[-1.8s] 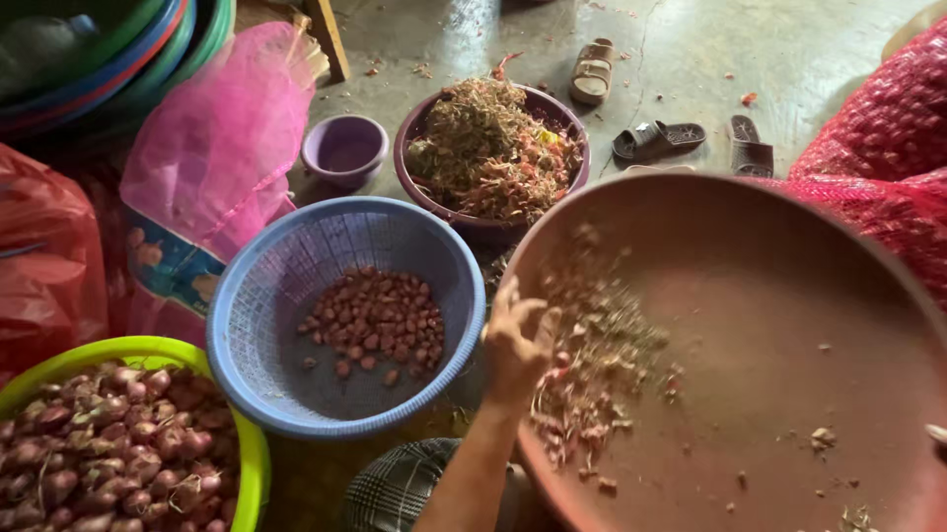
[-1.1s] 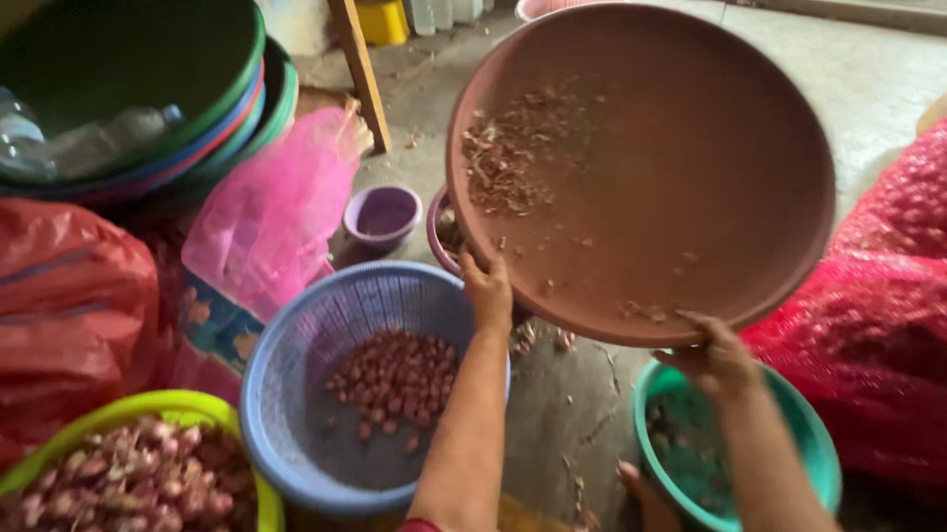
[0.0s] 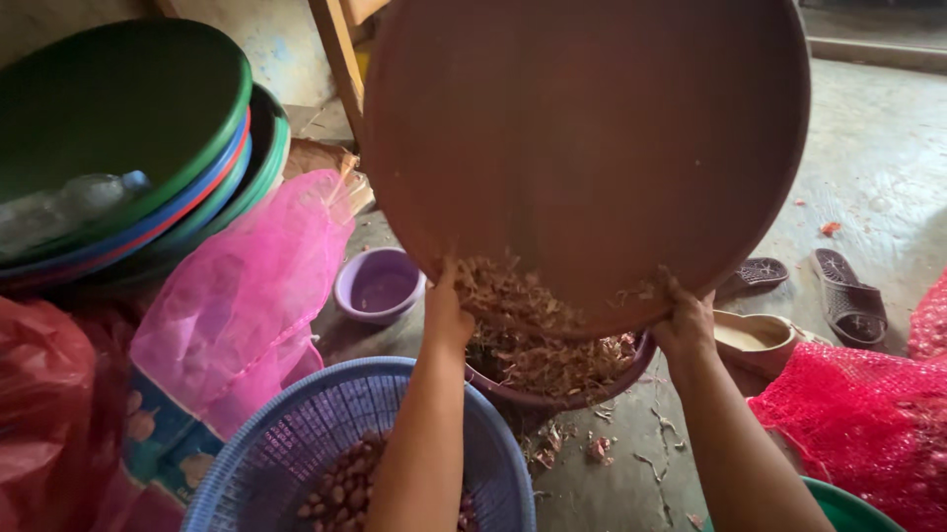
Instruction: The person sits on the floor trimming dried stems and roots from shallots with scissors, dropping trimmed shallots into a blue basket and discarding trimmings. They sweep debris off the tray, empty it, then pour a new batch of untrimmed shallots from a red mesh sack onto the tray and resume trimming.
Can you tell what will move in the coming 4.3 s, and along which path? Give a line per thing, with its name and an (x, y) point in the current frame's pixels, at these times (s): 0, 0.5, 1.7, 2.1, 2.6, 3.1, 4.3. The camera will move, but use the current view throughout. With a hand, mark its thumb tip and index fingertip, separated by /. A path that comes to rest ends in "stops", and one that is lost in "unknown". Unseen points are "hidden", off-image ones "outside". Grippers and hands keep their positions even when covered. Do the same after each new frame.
round reddish-brown tray: (586, 126) (541, 125) (582, 92) (489, 186) (667, 236) (793, 369) outside
teal plastic basin: (836, 514) (836, 514) (836, 514) (836, 514) outside outside outside
left hand: (448, 256)/(444, 248) (440, 259)/(451, 256) (438, 254)/(435, 248) (492, 308)/(482, 291) (522, 392)/(514, 368) (576, 491)/(571, 484) outside
right hand: (664, 272)/(694, 249) (695, 238)/(692, 227) (683, 232)/(707, 223) (738, 259)/(763, 257) outside outside outside

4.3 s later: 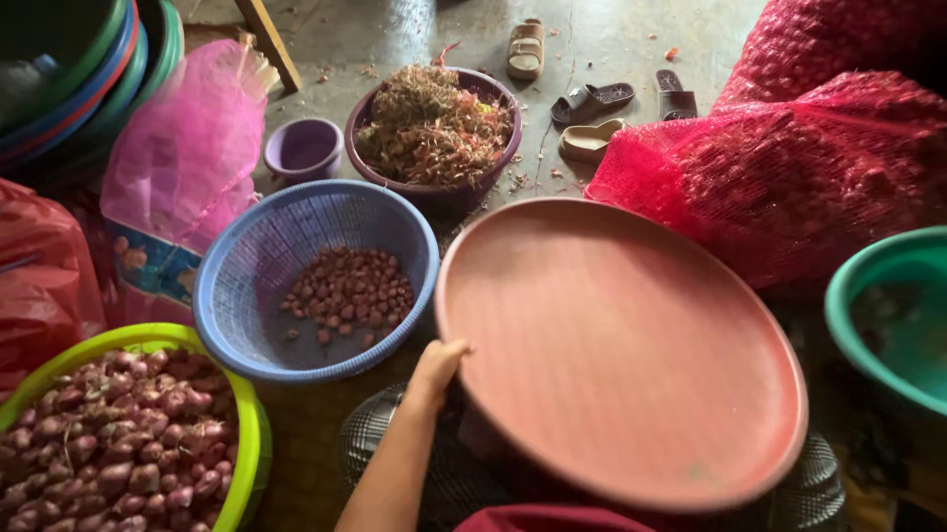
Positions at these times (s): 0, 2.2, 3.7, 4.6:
round reddish-brown tray: (621, 352) (586, 296) (596, 306) (565, 313)
left hand: (468, 340)/(465, 343) (647, 423)/(646, 361) (602, 385)/(593, 341) (623, 450)/(631, 441)
right hand: (902, 365)/(920, 371) (865, 335)/(926, 300) (641, 400)/(639, 385) (709, 222)/(701, 209)

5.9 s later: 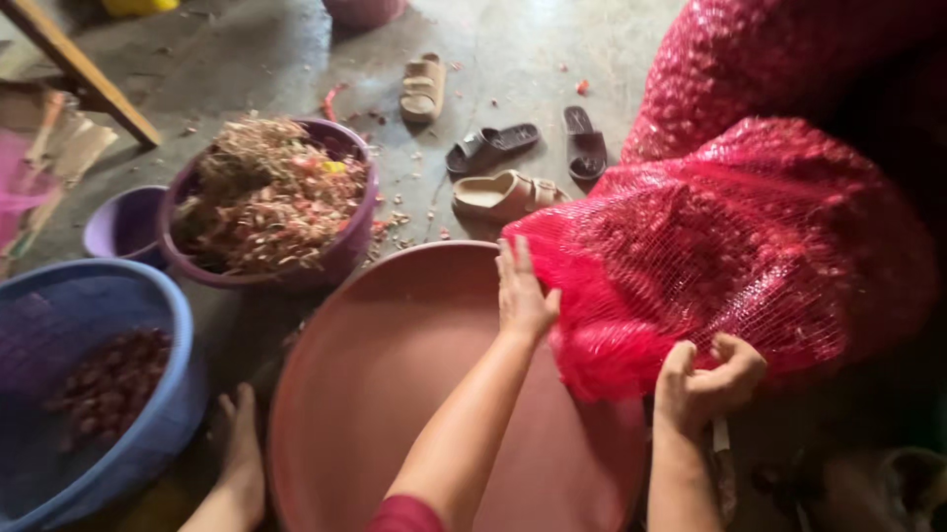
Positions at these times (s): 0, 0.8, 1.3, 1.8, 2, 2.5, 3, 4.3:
red mesh sack of shallots: (725, 259) (778, 257) (791, 276) (774, 277) (771, 278) (759, 282) (705, 304) (709, 307)
left hand: (563, 291)/(519, 235) (704, 205)/(699, 209) (785, 217)/(775, 234) (595, 270)/(601, 260) (627, 323)/(624, 281) (573, 300)/(579, 299) (475, 332)/(477, 324) (504, 272)/(495, 262)
right hand: (685, 336)/(717, 332) (822, 351)/(810, 318) (695, 319)/(688, 304) (710, 336)/(731, 323) (706, 337)/(724, 325) (643, 358)/(663, 342) (487, 475)/(477, 468) (595, 314)/(604, 286)

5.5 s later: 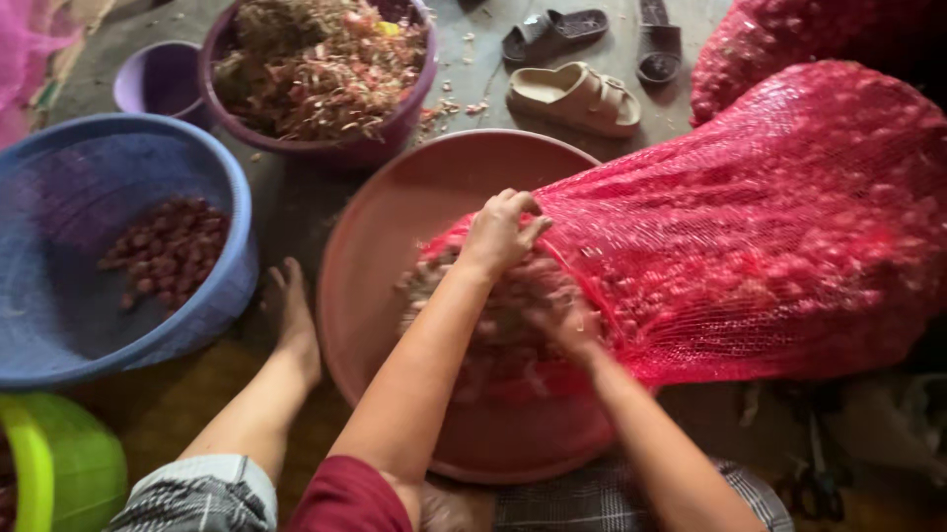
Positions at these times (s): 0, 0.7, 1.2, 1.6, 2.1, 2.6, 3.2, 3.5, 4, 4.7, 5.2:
red mesh sack of shallots: (747, 236) (785, 232) (775, 225) (777, 225) (783, 226) (771, 223) (787, 221) (791, 224) (792, 224) (785, 220) (769, 228)
bunch of untrimmed shallots: (481, 318) (468, 316) (468, 316) (452, 312) (443, 312) (435, 306) stops
shallot bunch tied with red string: hidden hidden hidden hidden hidden (550, 244) (558, 226) (558, 215) (561, 234) (560, 286) (546, 247)
left hand: (549, 221)/(535, 211) (631, 302)/(627, 286) (655, 392)/(647, 362) (566, 318)/(567, 307) (564, 326)/(552, 299) (569, 295)/(553, 236) (610, 261)/(611, 204) (598, 241)/(582, 176) (596, 253)/(577, 203) (566, 334)/(559, 296) (516, 252)/(496, 228)
right hand: (520, 308)/(529, 284) (640, 290)/(645, 284) (650, 245)/(657, 230) (680, 262)/(689, 238) (684, 257)/(698, 220) (595, 269)/(599, 209) (619, 249)/(647, 244) (608, 191)/(629, 207) (640, 203)/(637, 215) (579, 190)/(572, 194) (643, 273)/(608, 294)

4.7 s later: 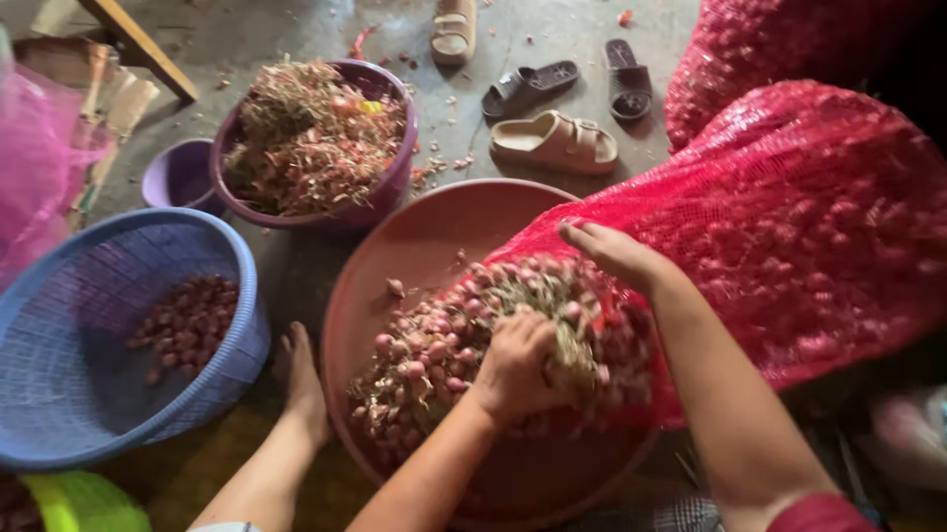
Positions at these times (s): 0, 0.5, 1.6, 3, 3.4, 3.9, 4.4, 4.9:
red mesh sack of shallots: (769, 236) (763, 244) (755, 238) (772, 256) (770, 273) (764, 247) (788, 234) (784, 257)
bunch of untrimmed shallots: (422, 362) (422, 362) (428, 369) (475, 359) stops
shallot bunch tied with red string: (547, 325) (531, 288) (453, 221) stops
left hand: (564, 372)/(551, 335) (507, 296)/(485, 275) (488, 310)/(468, 306) (638, 353)/(640, 347) (595, 406)/(596, 402) (671, 391)/(665, 380) (617, 250)/(612, 235) (631, 268)/(646, 251)
right hand: (563, 229)/(561, 232) (643, 301)/(614, 326) (630, 302)/(635, 295) (660, 270)/(677, 253) (648, 304)/(666, 285) (707, 242)/(735, 225) (571, 345)/(574, 302) (872, 331)/(841, 312)

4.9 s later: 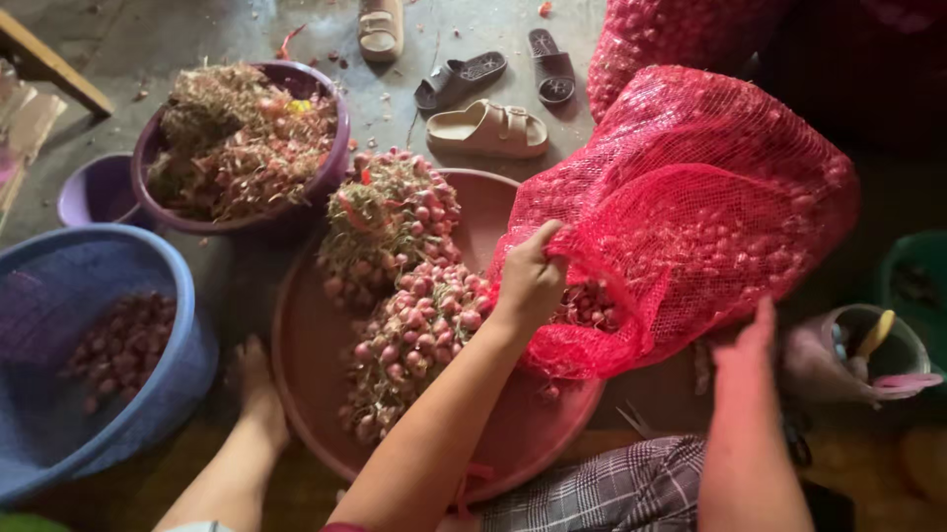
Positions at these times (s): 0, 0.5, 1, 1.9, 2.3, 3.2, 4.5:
red mesh sack of shallots: (688, 222) (653, 232) (628, 246) (626, 255) (659, 255) (656, 258) (644, 277)
left hand: (560, 245)/(572, 228) (386, 259)/(403, 255) (385, 239)/(406, 241) (373, 264)/(392, 259) (594, 316)/(584, 244) (577, 318)/(575, 320) (566, 447)/(553, 444)
right hand: (778, 282)/(755, 268) (733, 262)/(708, 243) (697, 259)/(681, 250) (648, 277)/(622, 270) (661, 271)/(632, 260) (617, 298)/(617, 292) (599, 303)/(598, 298)

